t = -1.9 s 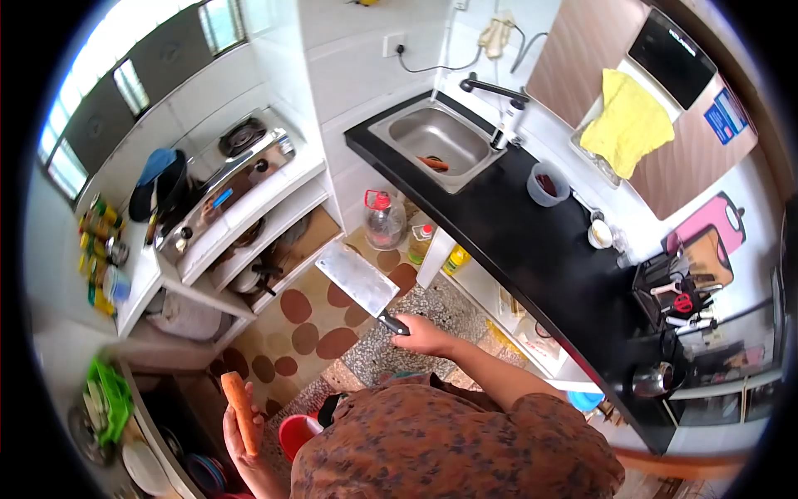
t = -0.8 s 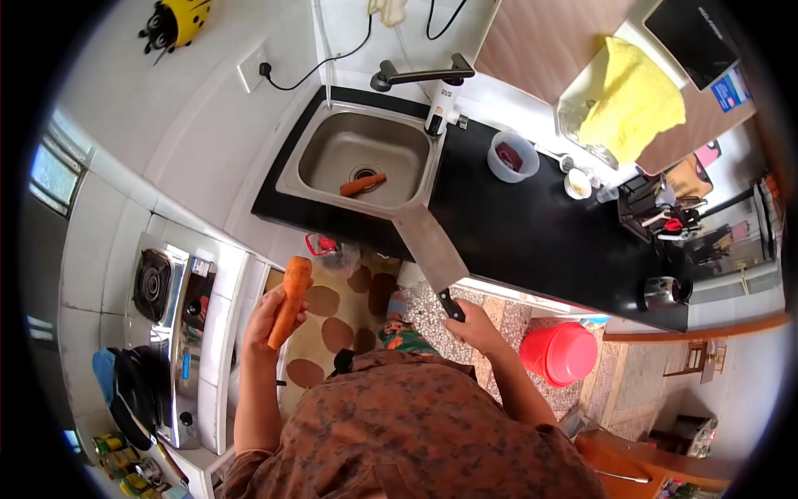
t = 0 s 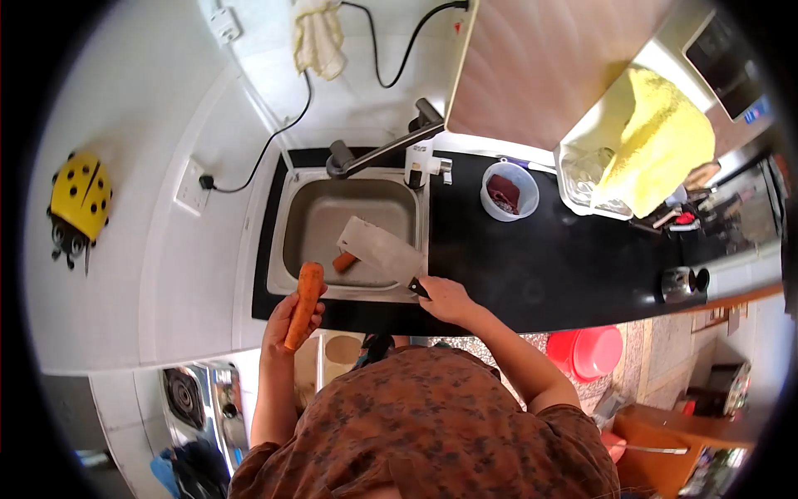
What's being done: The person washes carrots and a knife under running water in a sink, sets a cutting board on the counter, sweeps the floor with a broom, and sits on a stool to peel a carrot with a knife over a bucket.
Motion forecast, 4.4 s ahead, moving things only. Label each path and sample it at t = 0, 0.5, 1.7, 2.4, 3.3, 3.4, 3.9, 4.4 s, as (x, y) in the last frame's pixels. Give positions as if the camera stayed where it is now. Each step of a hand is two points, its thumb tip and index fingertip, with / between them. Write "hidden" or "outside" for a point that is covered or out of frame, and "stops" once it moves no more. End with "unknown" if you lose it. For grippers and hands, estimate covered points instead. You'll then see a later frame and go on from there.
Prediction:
steel cleaver with black handle: (385, 254) (401, 210) (362, 236) (353, 239) (389, 246) stops
bright orange carrot: (304, 304) (305, 236) (302, 224) (303, 234) (353, 237) (354, 240) (356, 235) (358, 231)
left hand: (296, 292)/(316, 285) (302, 224)/(323, 223) (299, 214)/(310, 220) (302, 223)/(309, 230) (356, 237)/(354, 232) (357, 235)/(357, 232) (358, 251)/(361, 240) (356, 226)/(360, 228)
right hand: (422, 300)/(423, 286) (445, 245)/(440, 231) (385, 277)/(388, 264) (377, 280)/(380, 271) (394, 293)/(402, 285) stops

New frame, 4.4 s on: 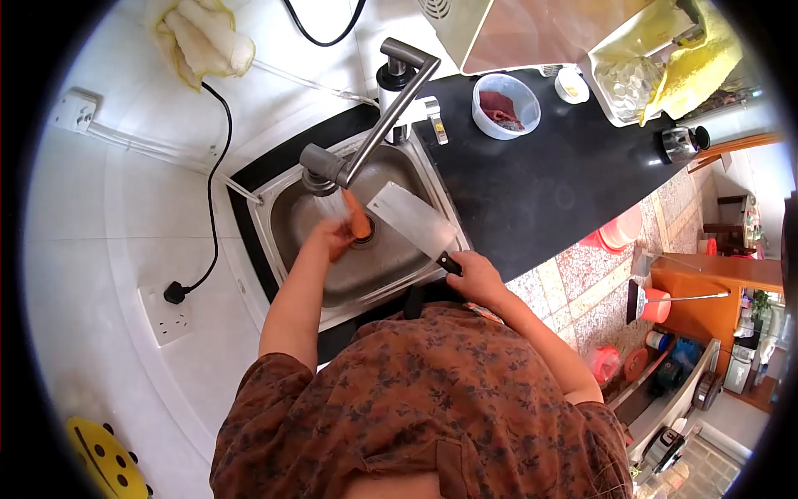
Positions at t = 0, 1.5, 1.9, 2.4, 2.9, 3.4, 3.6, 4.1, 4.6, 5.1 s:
steel cleaver with black handle: (415, 223) (363, 228) (370, 235) (350, 222) (344, 219) (362, 212) (361, 212) (377, 216) (333, 214) (309, 225)
bright orange carrot: (355, 216) hidden hidden hidden hidden hidden hidden (340, 246) stops
left hand: (351, 213)/(355, 212) (373, 250)/(368, 221) (356, 232)/(346, 201) (394, 267)/(395, 229) (385, 249)/(385, 213) (382, 241)/(376, 202) (390, 252)/(390, 212) (341, 198)/(336, 187) (305, 220)/(303, 206) (298, 232)/(300, 224)
right hand: (450, 277)/(452, 262) (399, 268)/(401, 258) (405, 277)/(405, 266) (397, 263)/(394, 249) (392, 253)/(390, 241) (405, 252)/(402, 243) (403, 256)/(403, 246) (416, 259)/(414, 248) (376, 215)/(370, 205) (326, 188)/(321, 190)

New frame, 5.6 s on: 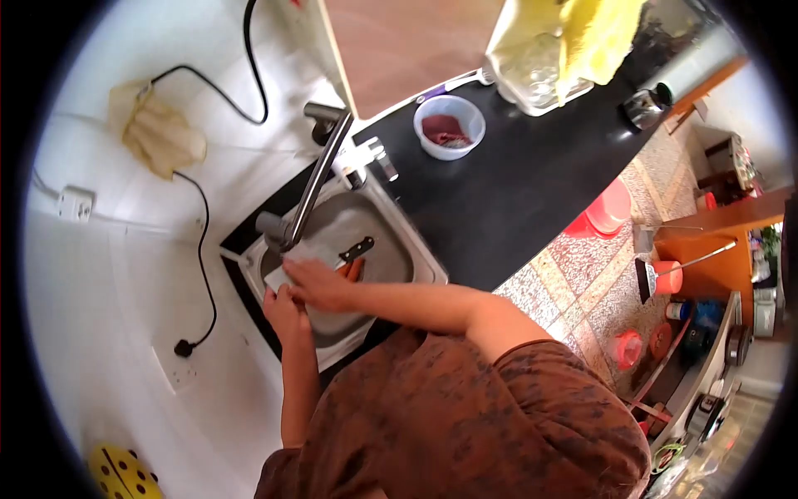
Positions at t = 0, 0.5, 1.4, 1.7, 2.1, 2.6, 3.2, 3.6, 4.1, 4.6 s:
steel cleaver with black handle: (312, 266) (294, 274) (287, 280) (289, 280) (290, 271) (324, 269) (342, 270) (333, 281) (318, 258) (338, 277)
left hand: (286, 286)/(285, 279) (276, 290)/(272, 278) (272, 307)/(269, 294) (265, 302)/(261, 290) (261, 283)/(260, 270) (290, 263)/(292, 255) (352, 268)/(332, 252) (324, 258)/(296, 245) (372, 285)/(344, 259) (335, 263)/(307, 240)
right hand: (294, 294)/(286, 268) (311, 278)/(306, 250) (313, 233)/(319, 235) (326, 229)/(333, 232) (343, 268)/(341, 261) (363, 269)/(354, 261) (363, 274)/(359, 278) (362, 278)/(360, 283) (360, 257)/(357, 264) (367, 268)/(363, 275)

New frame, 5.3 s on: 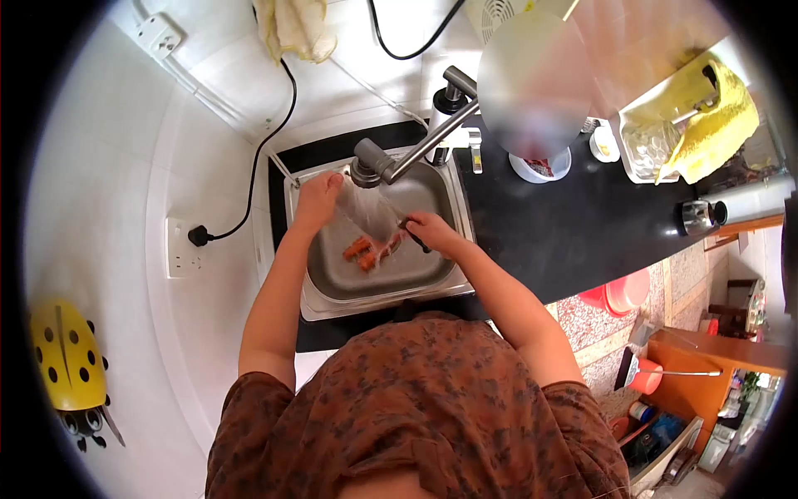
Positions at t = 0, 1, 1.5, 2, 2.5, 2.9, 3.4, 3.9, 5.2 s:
steel cleaver with black handle: (374, 213) (382, 221) (368, 216) (406, 221) (381, 217) (385, 235) (378, 228) (371, 227) (407, 219)
left hand: (341, 177)/(337, 181) (363, 205)/(362, 198) (359, 246)/(358, 241) (408, 268)/(408, 255) (357, 262)/(357, 250) (355, 265)/(351, 258) (354, 251)/(363, 259) (350, 249)/(362, 256) (393, 219)/(398, 224)
right hand: (408, 227)/(406, 228) (381, 193)/(382, 196) (419, 200)/(423, 201) (430, 221)/(437, 222) (423, 229)/(426, 227) (419, 233)/(418, 226) (431, 231)/(430, 223) (412, 247)/(410, 240) (703, 185)/(697, 183)

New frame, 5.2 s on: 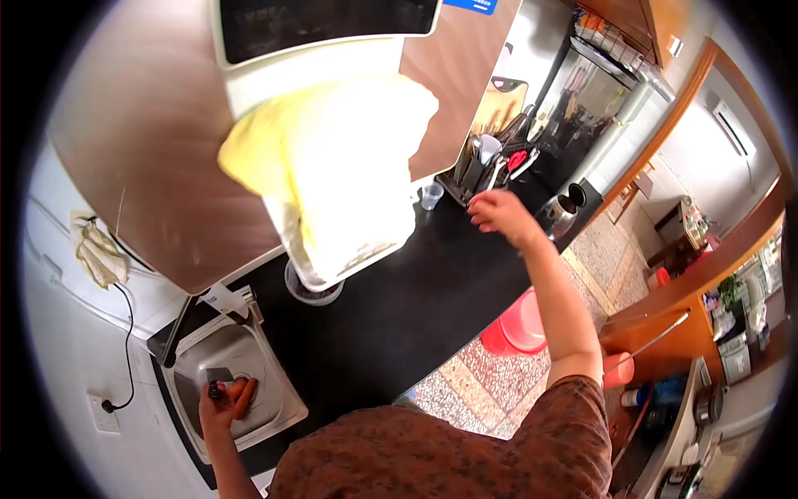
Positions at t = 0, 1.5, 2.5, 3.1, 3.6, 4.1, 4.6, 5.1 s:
wooden cutting board with black rim: (497, 110) (506, 89) (567, 187) (466, 299) (469, 283) (452, 306) (441, 304) (439, 301)
right hand: (475, 207)/(471, 208) (535, 41)/(531, 41) (601, 123)/(596, 130) (517, 272)/(513, 257) (536, 266)/(535, 264) (517, 288)/(520, 289) (505, 279)/(504, 281) (403, 337)/(397, 328)

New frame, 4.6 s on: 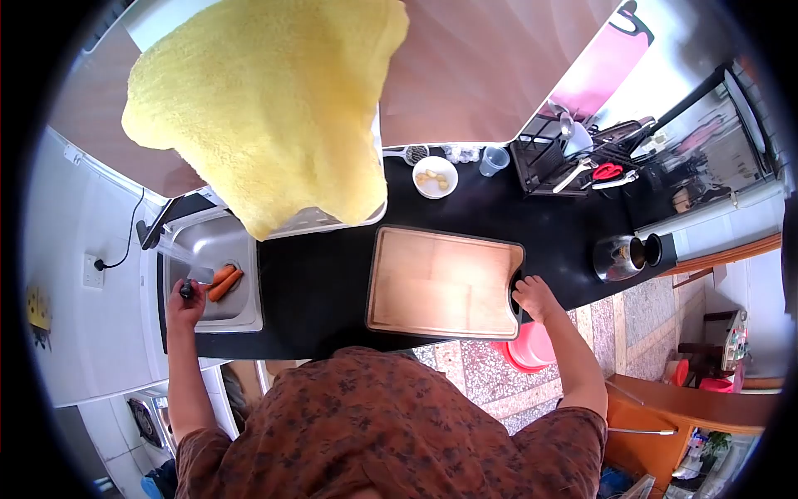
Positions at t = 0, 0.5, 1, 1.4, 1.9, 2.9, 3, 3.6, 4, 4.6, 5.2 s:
steel cleaver with black handle: (197, 277) (179, 276) (159, 284) (164, 279) (151, 277) (150, 277) (149, 279) (150, 292) (232, 312) (443, 295) (391, 298)
bright orange carrot: (221, 276) (221, 276) (221, 276) (221, 276) (215, 276) (216, 251) (215, 251) (205, 253) stops
left hand: (181, 278)/(188, 280) (176, 276)/(184, 279) (177, 287)/(184, 291) (191, 287)/(202, 290) (203, 285)/(203, 277) (210, 257)/(214, 258) (209, 255)/(213, 255) (200, 254)/(201, 256) (203, 247)/(209, 247) (199, 250)/(201, 246) (200, 247)/(200, 249)
right hand: (522, 299)/(520, 300) (374, 306)/(371, 294) (215, 312)/(220, 315) (180, 298)/(189, 304) (195, 296)/(197, 301) (200, 306)/(201, 312) (200, 307)/(200, 312) (205, 311)/(203, 316) (283, 384)/(293, 369) (431, 329)/(439, 330) (299, 298)/(300, 291)

